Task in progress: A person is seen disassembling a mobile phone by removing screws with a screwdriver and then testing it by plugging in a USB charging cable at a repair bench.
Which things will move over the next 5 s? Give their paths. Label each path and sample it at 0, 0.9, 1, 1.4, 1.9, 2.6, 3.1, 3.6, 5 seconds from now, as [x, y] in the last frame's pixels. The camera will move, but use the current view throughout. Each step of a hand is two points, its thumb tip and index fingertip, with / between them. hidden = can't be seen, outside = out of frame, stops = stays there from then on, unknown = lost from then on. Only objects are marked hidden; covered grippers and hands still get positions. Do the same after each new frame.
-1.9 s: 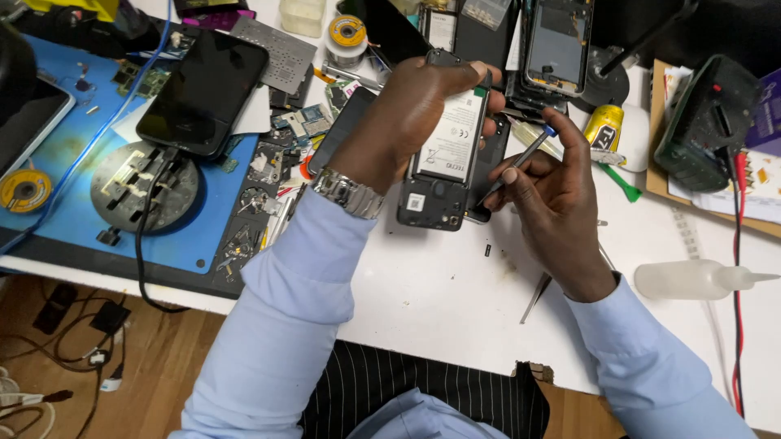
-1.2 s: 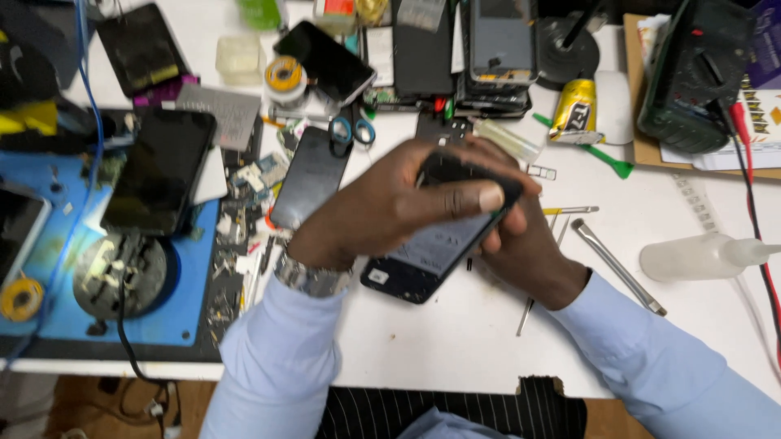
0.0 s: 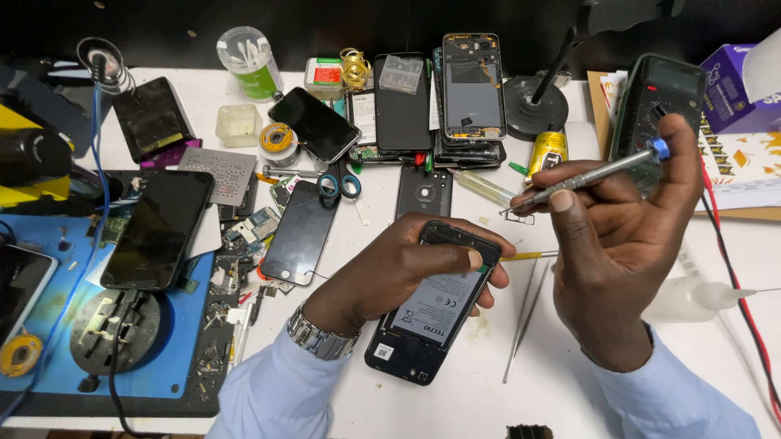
opened Tecno phone with exposed battery: [433, 305] [444, 295] [444, 295] [443, 295] [444, 295] [442, 295] [447, 294] [448, 295] [453, 299]
precision screwdriver with blue cap: [588, 178] [575, 188] [571, 189] [566, 187] [563, 188] [550, 193] [557, 192] [558, 194] [543, 188]
left hand: [480, 257]/[509, 254] [462, 225]/[496, 220] [462, 225]/[497, 222] [462, 224]/[498, 222] [463, 225]/[501, 221] [461, 223]/[498, 217] [459, 219]/[495, 221] [459, 222]/[498, 216] [485, 234]/[505, 229]
right hand: [562, 192]/[671, 123] [550, 201]/[664, 135] [547, 201]/[658, 135] [541, 201]/[646, 136] [539, 201]/[639, 133] [526, 208]/[620, 145] [531, 205]/[637, 144] [535, 204]/[639, 150] [522, 202]/[611, 133]

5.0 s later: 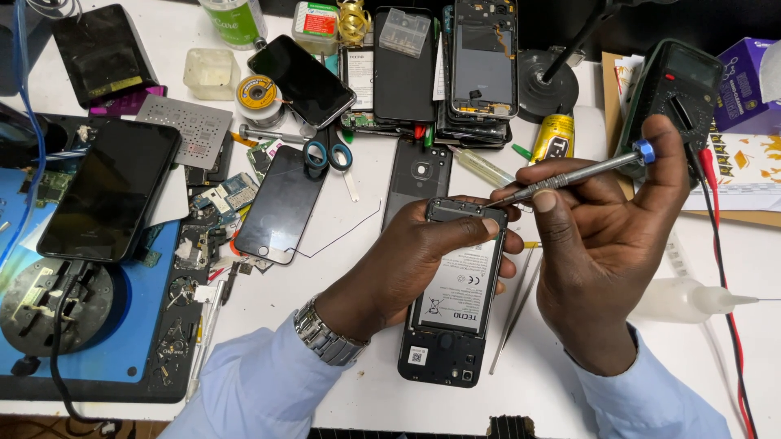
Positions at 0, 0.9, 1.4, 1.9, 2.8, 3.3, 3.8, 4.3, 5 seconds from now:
opened Tecno phone with exposed battery: [454, 293] [455, 293] [455, 291] [452, 291] [449, 288] [446, 284] [451, 283] [449, 282] [437, 274]
precision screwdriver with blue cap: [569, 178] [563, 179] [581, 194] [557, 196] [544, 235] [526, 226] [587, 223] [581, 220] [534, 209]
left hand: [499, 225]/[516, 219] [490, 208]/[522, 205] [500, 217]/[520, 210] [498, 219]/[515, 214] [495, 220]/[506, 233] [488, 209]/[500, 209] [491, 205]/[503, 198] [489, 205]/[500, 198] [477, 205]/[481, 197]
right hand: [544, 192]/[655, 122] [536, 194]/[643, 127] [550, 203]/[687, 150] [529, 210]/[642, 157] [519, 229]/[561, 230] [499, 228]/[533, 229] [547, 212]/[664, 191] [538, 213]/[638, 186] [515, 213]/[557, 200]

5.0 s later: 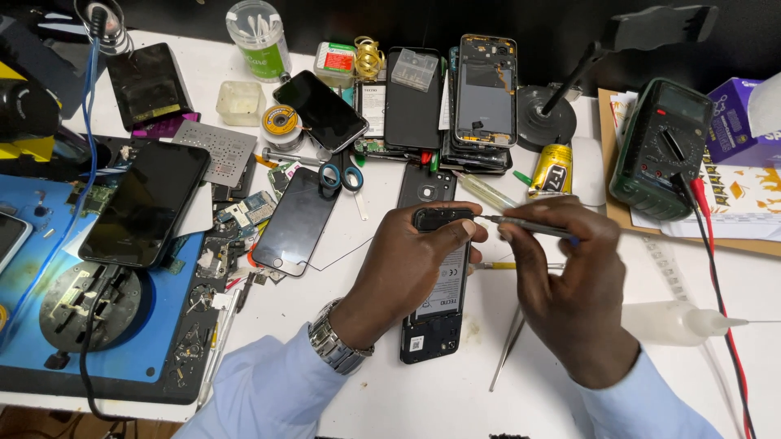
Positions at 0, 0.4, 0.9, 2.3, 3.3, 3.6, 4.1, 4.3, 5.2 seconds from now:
opened Tecno phone with exposed battery: [439, 285] [439, 291] [409, 248] [401, 239] [427, 257] [430, 260] [437, 269] [437, 269] [430, 284]
precision screwdriver with blue cap: [527, 226] [532, 225] [561, 224] [526, 222] [542, 222] [550, 224] [514, 231] [512, 231] [517, 245]
left hand: [476, 222]/[481, 216] [480, 226]/[484, 221] [434, 176]/[439, 164] [431, 180]/[423, 158] [466, 205]/[463, 179] [458, 220]/[470, 185] [474, 220]/[484, 190] [474, 223]/[483, 192] [470, 238]/[487, 209]
right hand: [510, 229]/[547, 217] [509, 232]/[546, 208] [527, 222]/[605, 198] [527, 220]/[568, 207] [537, 223]/[575, 207] [543, 228]/[583, 209] [514, 242]/[542, 227] [511, 241]/[539, 228] [537, 251]/[537, 212]

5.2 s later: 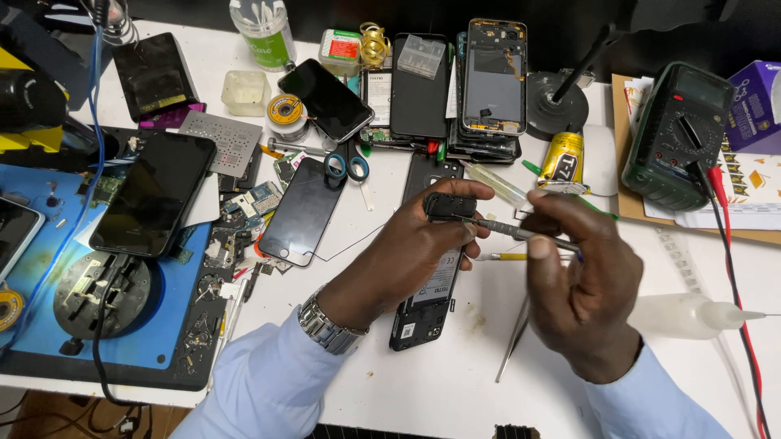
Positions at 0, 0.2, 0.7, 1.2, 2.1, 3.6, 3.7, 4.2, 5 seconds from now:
opened Tecno phone with exposed battery: [433, 273] [428, 269] [417, 259] [361, 201] [391, 229] [434, 264] [434, 265] [437, 272] [445, 294]
precision screwdriver with blue cap: [522, 234] [514, 233] [535, 228] [441, 243] [514, 218] [522, 226] [512, 227] [506, 232] [532, 255]
left hand: [474, 227]/[492, 197] [475, 222]/[486, 191] [464, 215]/[481, 176] [377, 135]/[367, 99] [421, 169]/[424, 134] [471, 195]/[490, 179] [474, 194]/[493, 182] [483, 208]/[502, 195] [489, 218]/[509, 221]
right hand: [542, 240]/[543, 200] [521, 246]/[540, 205] [526, 231]/[560, 223] [442, 248]/[433, 233] [516, 216]/[534, 196] [537, 238]/[548, 225] [529, 242]/[537, 228] [522, 249]/[530, 228] [558, 265]/[568, 227]

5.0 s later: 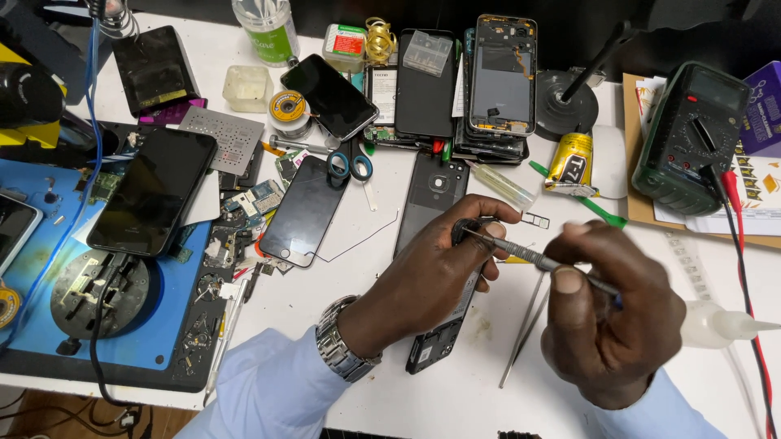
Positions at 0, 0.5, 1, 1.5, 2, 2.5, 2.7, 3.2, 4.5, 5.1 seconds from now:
opened Tecno phone with exposed battery: [451, 300] [450, 301] [393, 229] [347, 193] [406, 234] [434, 253] [434, 252] [434, 250] [446, 275] [467, 324]
precision screwdriver with blue cap: [543, 262] [529, 257] [527, 240] [439, 260] [570, 226] [563, 221] [559, 220] [556, 223] [514, 250] [540, 279]
left hand: [498, 222]/[518, 225] [490, 234]/[513, 234] [401, 146]/[414, 126] [329, 123]/[310, 87] [437, 162]/[430, 128] [471, 189]/[474, 157] [474, 189]/[474, 157] [471, 190]/[471, 157] [487, 251]/[502, 193] [508, 287]/[528, 242]
right hand: [571, 273]/[582, 233] [526, 267]/[562, 272] [512, 241]/[522, 220] [444, 264]/[428, 251] [581, 216]/[615, 215] [574, 217]/[602, 207] [571, 217]/[599, 210] [568, 222]/[595, 213] [525, 263]/[536, 252] [565, 273]/[554, 254]

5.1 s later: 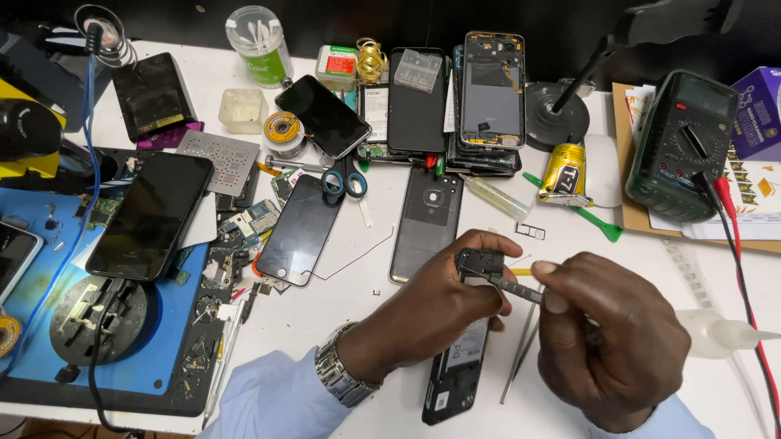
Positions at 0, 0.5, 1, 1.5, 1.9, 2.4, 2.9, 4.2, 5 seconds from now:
opened Tecno phone with exposed battery: [464, 339] [459, 339] [451, 329] [435, 308] [320, 407] outside [296, 438] outside outside
precision screwdriver with blue cap: [531, 295] [521, 270] [505, 275] [618, 272] [457, 296] hidden hidden hidden [339, 283]
grey phone back cover: [427, 223] [427, 223] [427, 223] [427, 223] [427, 223] [418, 311] [411, 372] stops
clear syringe of yellowish flux: [498, 199] [498, 199] [498, 199] [498, 199] [498, 199] [498, 199] [498, 199] [449, 197] [340, 240]
left hand: [503, 302]/[522, 256] [497, 267]/[509, 266] [491, 259]/[500, 256] [478, 249]/[494, 222] [332, 335]/[342, 310] [299, 379]/[316, 348] [301, 363]/[314, 340] outside/[287, 427] outside/[287, 431]
right hand: [556, 288]/[544, 269] [514, 269]/[537, 251] [484, 285]/[534, 286] [618, 260]/[590, 251] [452, 306]/[430, 285] [498, 356]/[490, 349] outside [431, 222]/[442, 213] [318, 284]/[324, 264]

